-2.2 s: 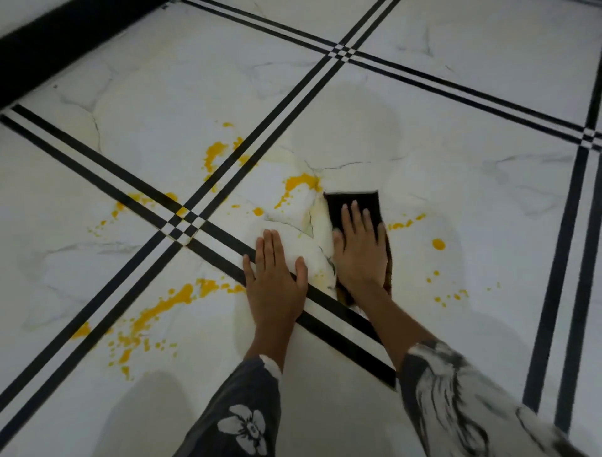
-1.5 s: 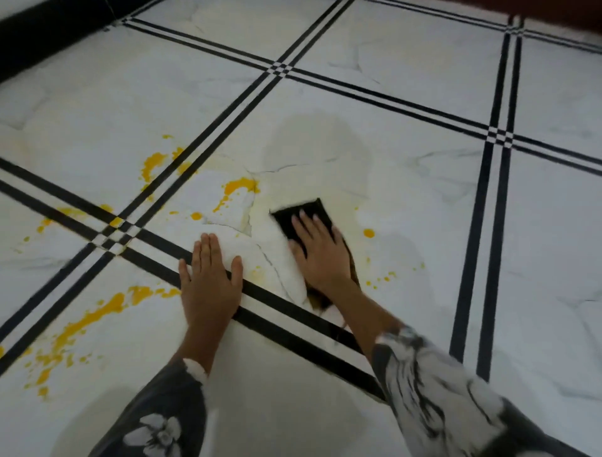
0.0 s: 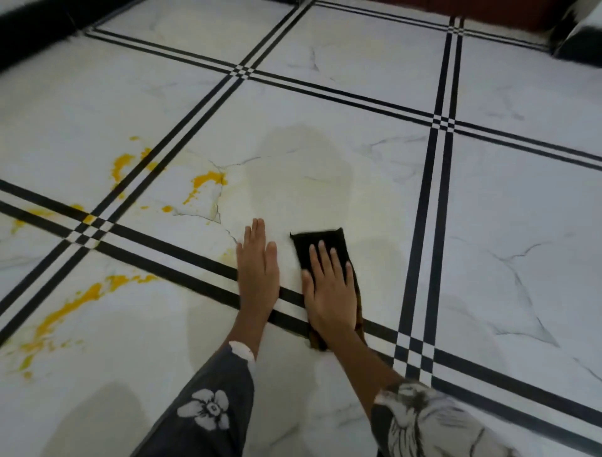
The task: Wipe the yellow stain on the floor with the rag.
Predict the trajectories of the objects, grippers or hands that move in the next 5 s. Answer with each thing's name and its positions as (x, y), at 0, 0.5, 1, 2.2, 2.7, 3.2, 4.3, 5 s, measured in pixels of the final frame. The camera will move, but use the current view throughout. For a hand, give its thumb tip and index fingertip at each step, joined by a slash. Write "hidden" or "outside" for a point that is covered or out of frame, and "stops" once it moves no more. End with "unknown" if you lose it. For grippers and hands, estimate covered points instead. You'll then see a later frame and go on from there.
black and brown plaid rag: (328, 285) (304, 325) (221, 307) (223, 213) (216, 224) (161, 251) outside (162, 396)
left hand: (270, 242)/(258, 220) (324, 316)/(311, 290) (244, 292)/(236, 263) (246, 197)/(235, 177) (238, 210)/(224, 192) (184, 234)/(174, 213) outside (174, 360)/(190, 342)
right hand: (309, 269)/(318, 242) (360, 293)/(367, 262) (281, 231)/(286, 209) (266, 212)/(273, 189) (265, 213)/(272, 191) (268, 216)/(281, 192) (176, 287)/(184, 256) (238, 302)/(250, 276)

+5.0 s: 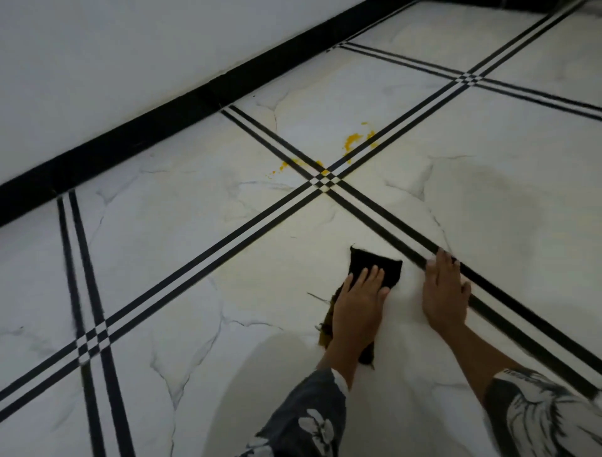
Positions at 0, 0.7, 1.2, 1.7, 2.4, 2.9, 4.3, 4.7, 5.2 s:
black and brown plaid rag: (360, 302) (360, 311) (292, 260) (287, 259) (295, 225) (306, 181) (318, 163) (321, 164) (331, 141)
left hand: (380, 280)/(380, 279) (348, 264)/(347, 246) (299, 244)/(287, 229) (294, 243)/(279, 229) (307, 216)/(301, 199) (319, 176)/(313, 163) (328, 153)/(317, 145) (329, 154)/(318, 149) (340, 133)/(324, 131)
right hand: (431, 263)/(443, 250) (411, 273)/(418, 256) (365, 263)/(375, 239) (365, 264)/(376, 240) (347, 191)/(353, 174) (344, 188)/(351, 172) (346, 188)/(353, 174) (380, 163)/(391, 153) (405, 143)/(417, 132)

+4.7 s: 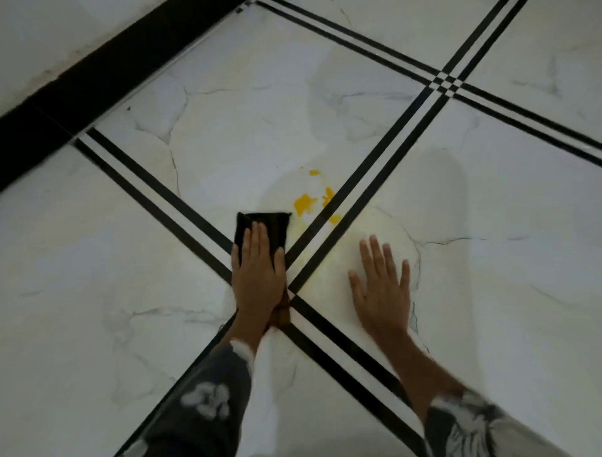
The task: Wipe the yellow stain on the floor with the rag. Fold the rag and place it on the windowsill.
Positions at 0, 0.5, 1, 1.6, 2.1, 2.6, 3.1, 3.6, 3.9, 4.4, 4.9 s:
black and brown plaid rag: (264, 267) (274, 211) (291, 182) (349, 203) (370, 250) (389, 288) (494, 284) (441, 304) (380, 348) (421, 400) hidden
left hand: (275, 248)/(256, 226) (285, 197)/(260, 185) (302, 165)/(279, 154) (364, 192)/(344, 174) (386, 240)/(367, 215) (407, 279)/(388, 247) (516, 287)/(502, 253) (464, 306)/(453, 271) (405, 332)/(377, 296) (433, 348)/(419, 343) unknown
right hand: (356, 270)/(368, 241) (384, 217)/(397, 193) (385, 216)/(396, 195) (396, 213)/(405, 191) (435, 257)/(448, 232) (460, 294)/(474, 267) (520, 339)/(543, 315) (521, 338)/(546, 313) (520, 338)/(541, 313) (583, 396)/(553, 369) unknown

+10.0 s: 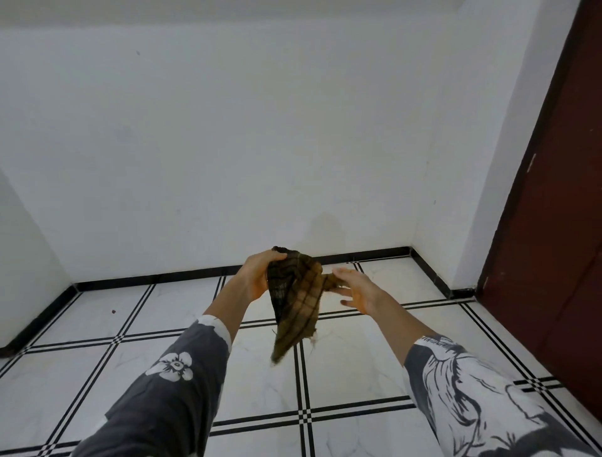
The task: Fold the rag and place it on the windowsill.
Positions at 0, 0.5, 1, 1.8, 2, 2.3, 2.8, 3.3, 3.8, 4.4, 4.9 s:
black and brown plaid rag: (296, 297) (302, 296) (306, 277) (313, 280) (312, 287) (316, 280) (317, 316) (310, 314) (309, 296) (302, 309) (356, 351)
left hand: (286, 257)/(291, 257) (281, 257)/(277, 258) (274, 236)/(270, 233) (275, 241)/(276, 239) (277, 258)/(279, 244) (276, 263)/(275, 259) (278, 264)/(302, 294) (285, 290)/(285, 294) (283, 290)/(278, 275) (277, 332)/(285, 324) (363, 352)/(368, 347)
right hand: (330, 270)/(334, 270) (338, 253)/(333, 249) (341, 241)/(340, 235) (346, 244)/(344, 242) (344, 257)/(344, 251) (351, 255)/(354, 258) (360, 259)/(339, 295) (332, 297)/(334, 298) (330, 277)/(333, 274) (314, 261)/(311, 274) (361, 304)/(363, 317)

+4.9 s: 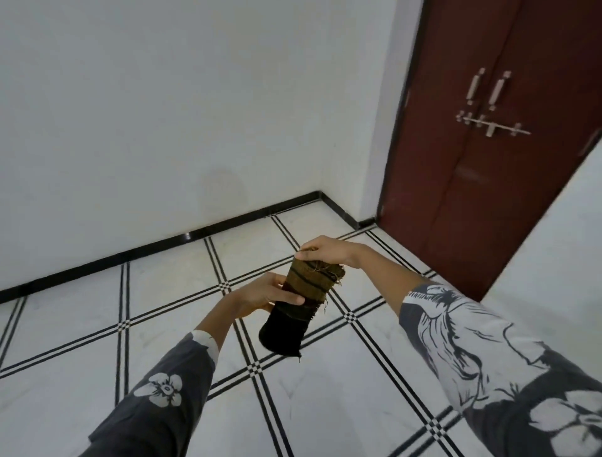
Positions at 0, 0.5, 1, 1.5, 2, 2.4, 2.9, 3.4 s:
black and brown plaid rag: (299, 303) (551, 344) outside outside outside outside outside outside
left hand: (304, 301)/(307, 294) (544, 319)/(538, 319) outside outside outside outside outside outside
right hand: (293, 256)/(297, 268) (593, 294)/(576, 306) outside outside outside outside outside outside

